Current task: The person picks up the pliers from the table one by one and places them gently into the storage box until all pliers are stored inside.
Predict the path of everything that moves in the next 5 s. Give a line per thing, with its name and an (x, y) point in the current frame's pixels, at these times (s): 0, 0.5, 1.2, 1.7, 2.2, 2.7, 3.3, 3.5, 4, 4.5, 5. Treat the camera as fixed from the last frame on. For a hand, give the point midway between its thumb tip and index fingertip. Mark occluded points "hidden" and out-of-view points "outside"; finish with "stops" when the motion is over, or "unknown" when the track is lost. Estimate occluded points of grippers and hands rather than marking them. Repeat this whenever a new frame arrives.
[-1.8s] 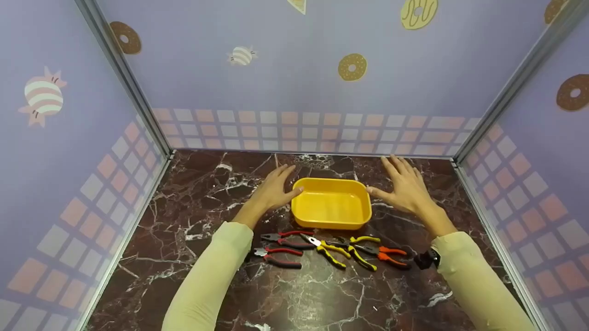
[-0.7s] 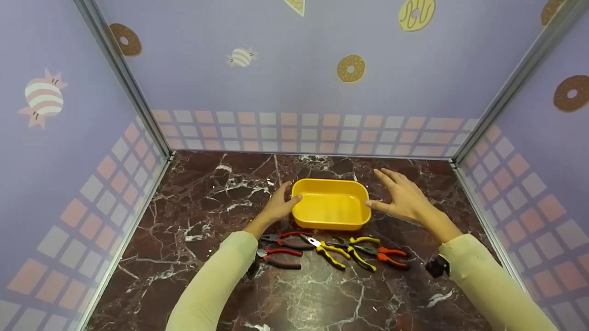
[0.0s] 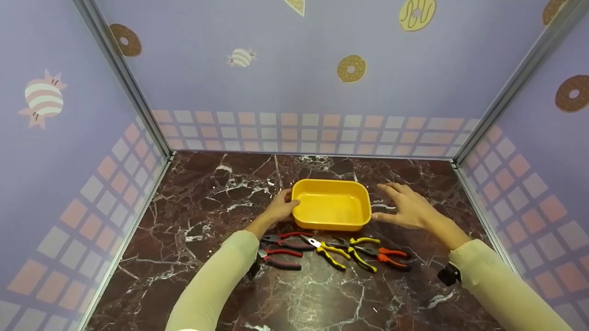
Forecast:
right hand: (371, 196) (372, 203) (374, 215) (376, 222) (377, 229) (378, 238) (380, 249) stops

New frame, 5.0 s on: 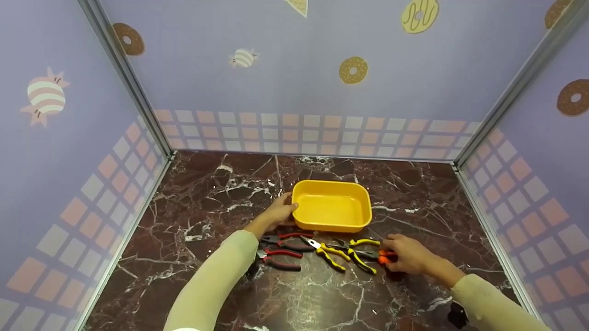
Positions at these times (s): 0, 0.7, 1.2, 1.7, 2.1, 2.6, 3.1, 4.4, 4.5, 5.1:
orange and black needle-nose pliers: (382, 257) (378, 251) (372, 243) (367, 239) (363, 235) (360, 231) (361, 223) (357, 210) (356, 209) (353, 205)
right hand: (380, 256) (377, 250) (371, 242) (363, 237) (361, 233) (359, 229) (358, 222) (354, 210) (354, 209) (350, 204)

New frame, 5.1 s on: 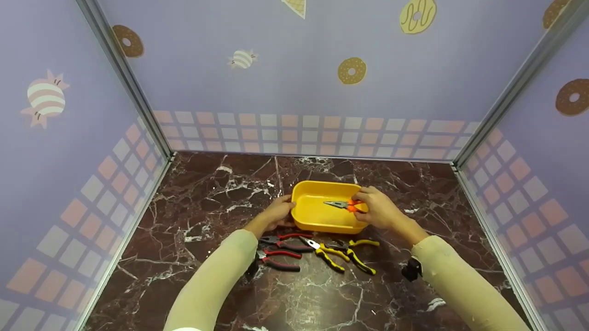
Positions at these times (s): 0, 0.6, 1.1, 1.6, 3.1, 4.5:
orange and black needle-nose pliers: (352, 206) (348, 204) (345, 205) (342, 205) (336, 209) (336, 214)
right hand: (350, 205) (346, 203) (343, 204) (339, 204) (334, 208) (333, 212)

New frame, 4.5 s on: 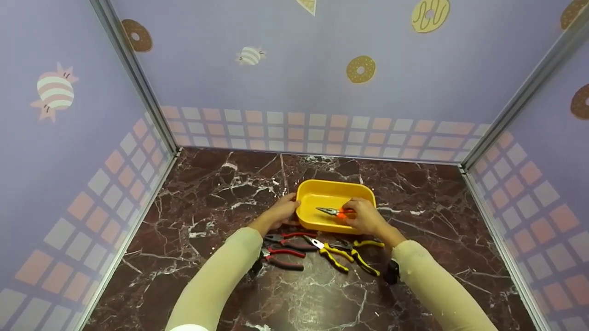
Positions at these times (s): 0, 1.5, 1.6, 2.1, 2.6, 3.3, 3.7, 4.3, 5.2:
right hand: (338, 212) (336, 214) (335, 214) (335, 216) (336, 213) (336, 208) (337, 207) (340, 211) (348, 225)

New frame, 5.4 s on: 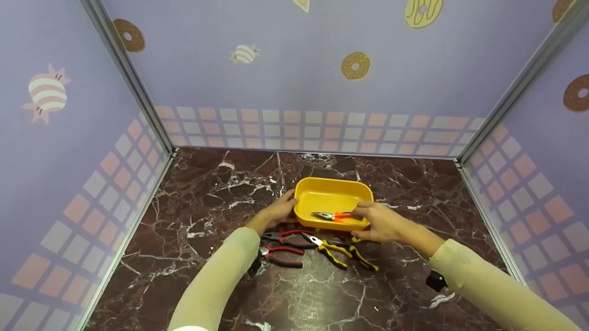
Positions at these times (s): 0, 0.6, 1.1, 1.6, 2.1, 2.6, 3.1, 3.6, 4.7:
right hand: (347, 223) (351, 226) (354, 229) (357, 233) (357, 238) (356, 243) stops

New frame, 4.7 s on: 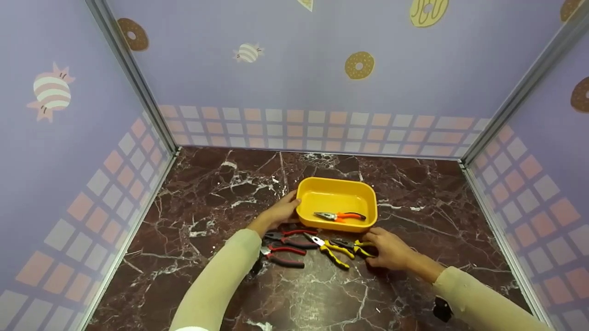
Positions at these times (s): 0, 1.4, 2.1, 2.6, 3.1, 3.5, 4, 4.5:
yellow and black needle-nose pliers with dark jaws: (357, 246) (358, 243) (354, 236) (351, 235) (352, 230) (352, 227) (352, 217) (352, 210)
right hand: (360, 247) (361, 241) (358, 234) (355, 233) (357, 230) (357, 224) (356, 215) (355, 209)

